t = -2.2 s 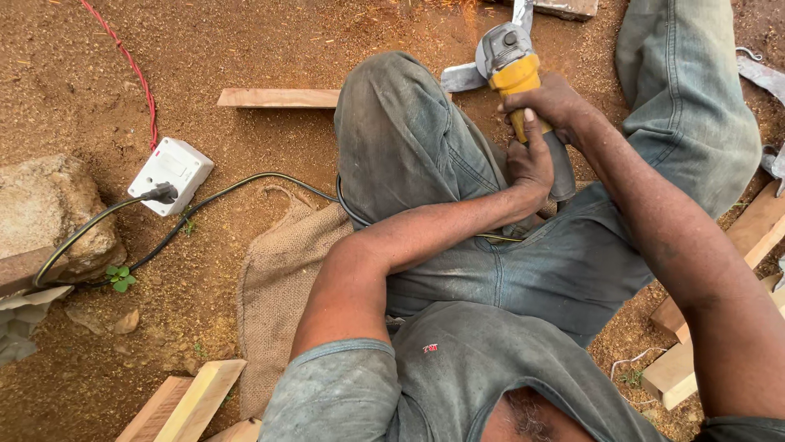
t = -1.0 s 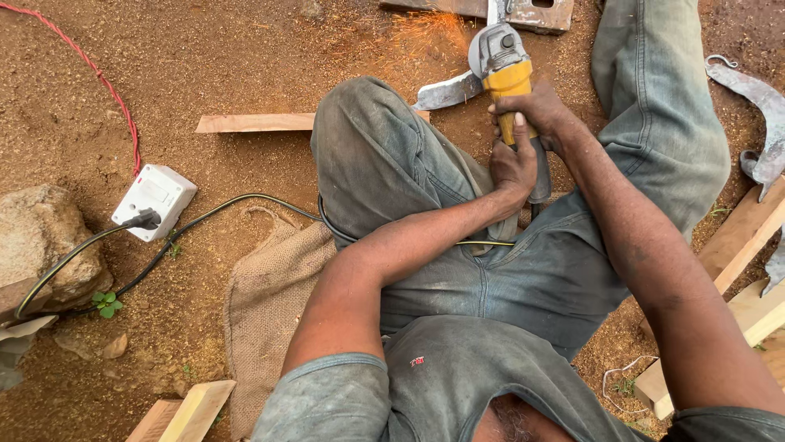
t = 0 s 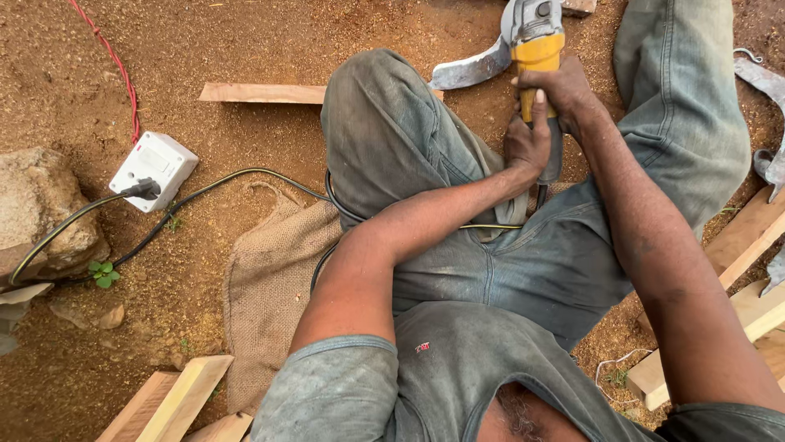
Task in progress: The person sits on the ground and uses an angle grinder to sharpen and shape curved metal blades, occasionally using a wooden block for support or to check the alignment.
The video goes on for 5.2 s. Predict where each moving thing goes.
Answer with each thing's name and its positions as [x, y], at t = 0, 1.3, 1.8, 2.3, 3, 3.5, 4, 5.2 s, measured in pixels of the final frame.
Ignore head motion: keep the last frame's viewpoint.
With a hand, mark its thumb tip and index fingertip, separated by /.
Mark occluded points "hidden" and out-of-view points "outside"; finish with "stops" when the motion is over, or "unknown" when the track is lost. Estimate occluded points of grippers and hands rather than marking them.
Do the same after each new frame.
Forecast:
yellow and grey angle grinder: [538, 68] [520, 76] outside [581, 4] [592, 119] [593, 139] [583, 137] [607, 150]
left hand: [539, 99]/[534, 105] [530, 102]/[518, 108] [558, 29]/[552, 72] [579, 45]/[556, 80] outside outside outside [287, 376]/[286, 367]
right hand: [519, 83]/[524, 69] [504, 95]/[505, 79] [528, 10]/[527, 7] [565, 15]/[562, 12] [585, 111]/[578, 99] [578, 134]/[573, 119] [578, 134]/[574, 114] [601, 145]/[590, 127]

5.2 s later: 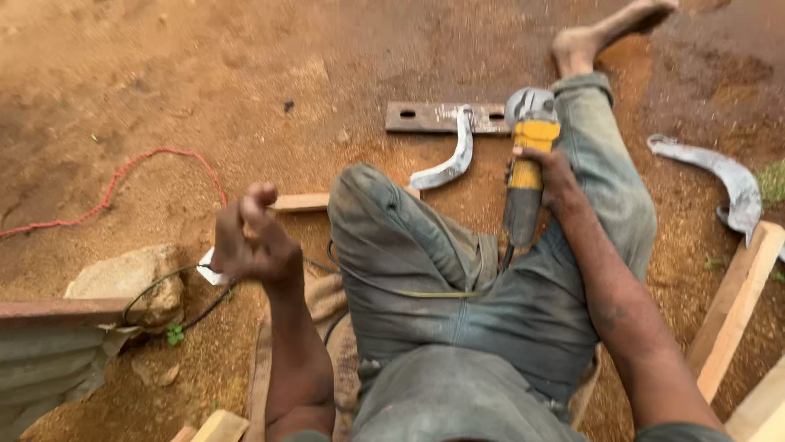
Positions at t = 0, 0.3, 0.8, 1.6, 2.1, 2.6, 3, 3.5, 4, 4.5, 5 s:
yellow and grey angle grinder: [530, 160] [537, 142] [536, 146] [501, 141] [462, 121] [445, 117] [445, 119] [445, 119] [451, 128] [433, 124] [439, 126]
curved sickle blade with wooden handle: [316, 201] [315, 188] [337, 143] [327, 118] [337, 88] [348, 98] [356, 100] [357, 101] [359, 106] stops
left hand: [254, 219]/[250, 200] [319, 215]/[311, 183] [313, 136]/[314, 128] [337, 110]/[316, 115] [339, 75]/[324, 72] [340, 79]/[323, 76] [342, 81]/[324, 78] [343, 82]/[325, 80] [344, 84]/[327, 82] [346, 85]/[330, 83] [345, 87]/[332, 87]
right hand: [517, 153]/[515, 149] [532, 131]/[522, 130] [531, 132]/[520, 132] [492, 131]/[487, 130] [447, 112]/[448, 117] [431, 106]/[434, 113] [431, 105]/[435, 114] [432, 106]/[434, 115] [436, 115]/[440, 121] [424, 107]/[422, 121] [427, 110]/[427, 120]

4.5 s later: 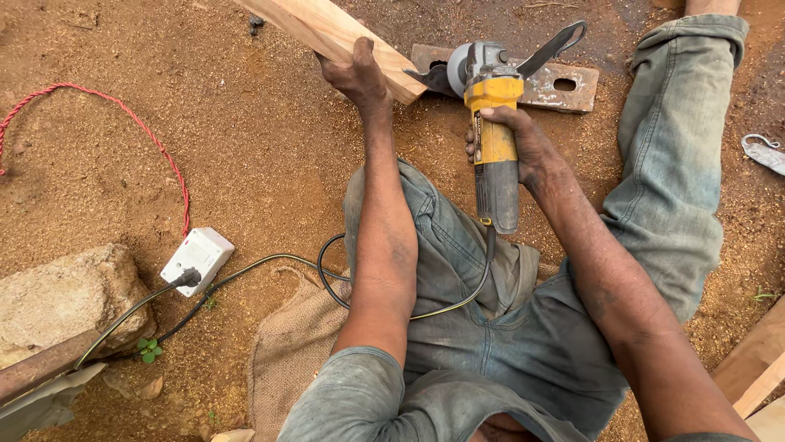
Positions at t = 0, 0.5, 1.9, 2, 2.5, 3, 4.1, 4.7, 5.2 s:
yellow and grey angle grinder: [494, 133] [500, 135] [671, 117] [674, 129] [617, 143] [568, 149] [568, 143] [549, 140] [530, 147]
curved sickle blade with wooden handle: [370, 56] [371, 58] [370, 56] [366, 81] [458, 248] [450, 232] [450, 227] [453, 223] [453, 220]
left hand: [363, 42]/[337, 31] [362, 43]/[339, 34] [306, 64]/[302, 27] [336, 67]/[345, 27] [474, 207]/[471, 238] [462, 219]/[432, 175] [458, 217]/[433, 173] [461, 211]/[437, 171] [463, 213]/[438, 171]
right hand: [487, 112]/[476, 119] [490, 115]/[481, 116] [673, 97]/[660, 87] [676, 105]/[660, 94] [610, 124]/[598, 121] [561, 132]/[556, 131] [560, 126]/[556, 120] [538, 126]/[536, 121] [518, 133]/[515, 128]

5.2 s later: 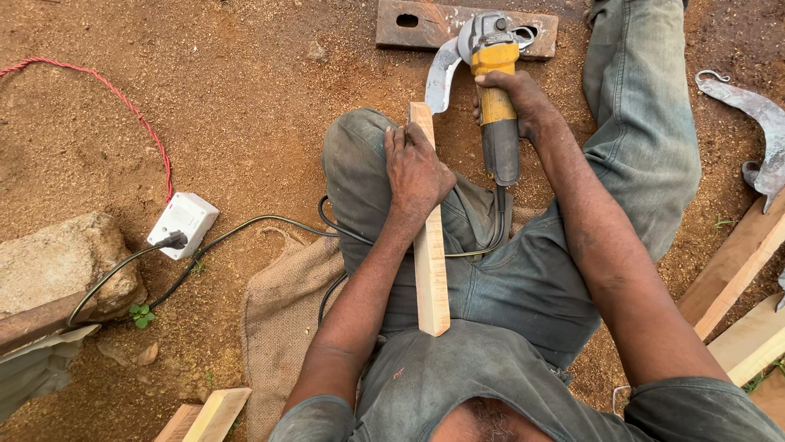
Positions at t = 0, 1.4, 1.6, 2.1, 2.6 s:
yellow and grey angle grinder: [495, 96] [501, 100] [492, 118] [496, 112] [489, 119]
right hand: [482, 80]/[481, 80] [483, 89]/[478, 88] [479, 104]/[473, 99] stops

